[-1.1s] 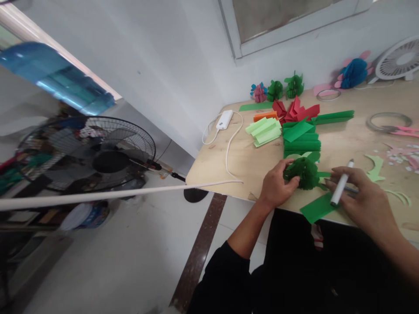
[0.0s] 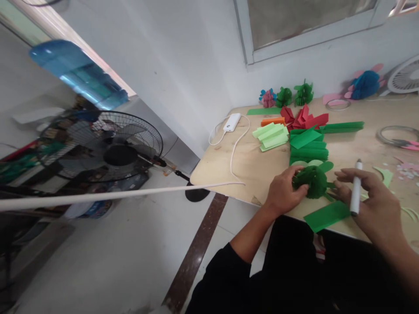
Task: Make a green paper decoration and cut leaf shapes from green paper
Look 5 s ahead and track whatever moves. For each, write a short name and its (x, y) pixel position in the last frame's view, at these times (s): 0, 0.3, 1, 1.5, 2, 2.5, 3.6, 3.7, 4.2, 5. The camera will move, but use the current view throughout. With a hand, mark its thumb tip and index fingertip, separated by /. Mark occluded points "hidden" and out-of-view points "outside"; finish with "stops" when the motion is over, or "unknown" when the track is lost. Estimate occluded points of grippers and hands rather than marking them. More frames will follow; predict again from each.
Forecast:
white marker pen: (356, 188) (342, 182) (341, 185) (340, 185) (341, 186) (341, 186) (363, 190) (365, 187) (347, 181) (343, 183)
left hand: (308, 187)/(306, 169) (310, 188)/(306, 168) (303, 178)/(307, 177) (299, 177)/(307, 174) (294, 187)/(298, 172) (294, 184)/(298, 183) (330, 192)/(326, 165) (328, 190)/(325, 165) (310, 187)/(310, 167) (305, 175)/(305, 175)
right hand: (334, 184)/(339, 174) (322, 181)/(329, 169) (321, 183)/(327, 172) (320, 184)/(326, 171) (322, 184)/(328, 171) (321, 184)/(327, 171) (340, 184)/(345, 173) (342, 181)/(347, 170) (329, 178)/(333, 167) (326, 181)/(328, 170)

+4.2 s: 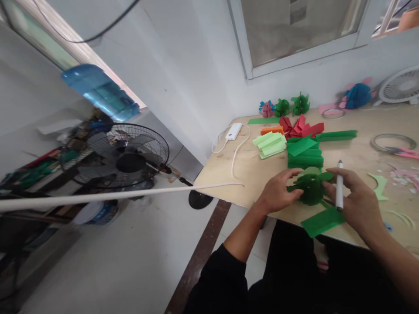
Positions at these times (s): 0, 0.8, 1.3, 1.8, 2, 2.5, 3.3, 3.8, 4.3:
white marker pen: (340, 186) (336, 189) (333, 189) (331, 189) (330, 189) (346, 195) (326, 189) (323, 189) (321, 189)
left hand: (305, 192)/(305, 173) (300, 181)/(300, 181) (301, 180)/(301, 182) (303, 183)/(302, 177) (309, 195)/(306, 173) (303, 192)/(303, 177) (306, 189)/(305, 180) stops
right hand: (323, 183)/(327, 173) (320, 186)/(322, 176) (318, 187)/(320, 176) (317, 187)/(319, 176) (316, 187)/(318, 176) (327, 191)/(331, 180) (311, 188)/(315, 175) (309, 187)/(311, 175) (308, 187)/(309, 175)

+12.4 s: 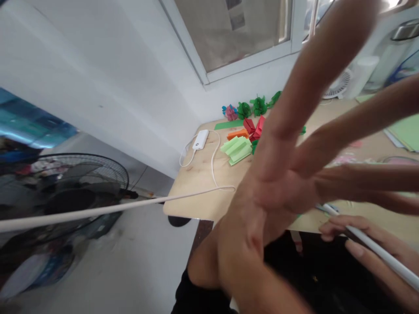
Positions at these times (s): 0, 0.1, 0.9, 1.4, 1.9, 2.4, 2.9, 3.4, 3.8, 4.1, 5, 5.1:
white marker pen: hidden (369, 238) (351, 211) (389, 186) (375, 188) (358, 174) stops
folded green paper strip: hidden (291, 213) (292, 218) (293, 204) (303, 184) (297, 181) (285, 180) (291, 165) (296, 159) (295, 159) (282, 145) (284, 146)
blue-handled thread snips: (327, 209) (327, 209) (327, 209) (327, 209) (327, 209) (304, 197) (311, 192) (315, 171) (316, 151) (315, 146) (311, 142) (312, 142)

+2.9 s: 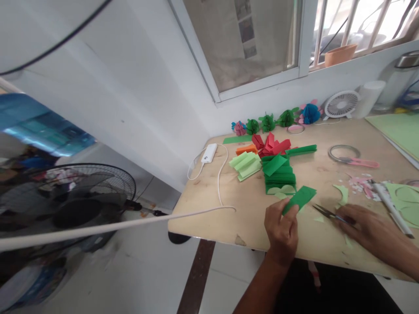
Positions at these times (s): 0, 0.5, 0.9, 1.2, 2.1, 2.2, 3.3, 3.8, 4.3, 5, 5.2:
folded green paper strip: (300, 200) (306, 183) (311, 177) (309, 177) (295, 162) (297, 163) (283, 162) (287, 162) (292, 162) stops
blue-handled thread snips: (332, 215) (336, 193) (336, 172) (334, 167) (329, 162) (330, 162) (315, 175) (309, 178) (310, 177) stops
left hand: (290, 216)/(299, 208) (301, 200)/(312, 192) (295, 193)/(303, 177) (302, 173)/(302, 172) (295, 161)/(294, 167) (296, 162)/(295, 167) (291, 163)/(292, 168) (297, 164)/(296, 169) (302, 163)/(300, 170) stops
right hand: (333, 220)/(338, 225) (326, 182)/(320, 185) (317, 171)/(325, 180) (315, 171)/(326, 181) (312, 170)/(324, 181) (313, 170)/(325, 181) (316, 169)/(306, 179) (308, 174)/(302, 187) (311, 174)/(306, 188) stops

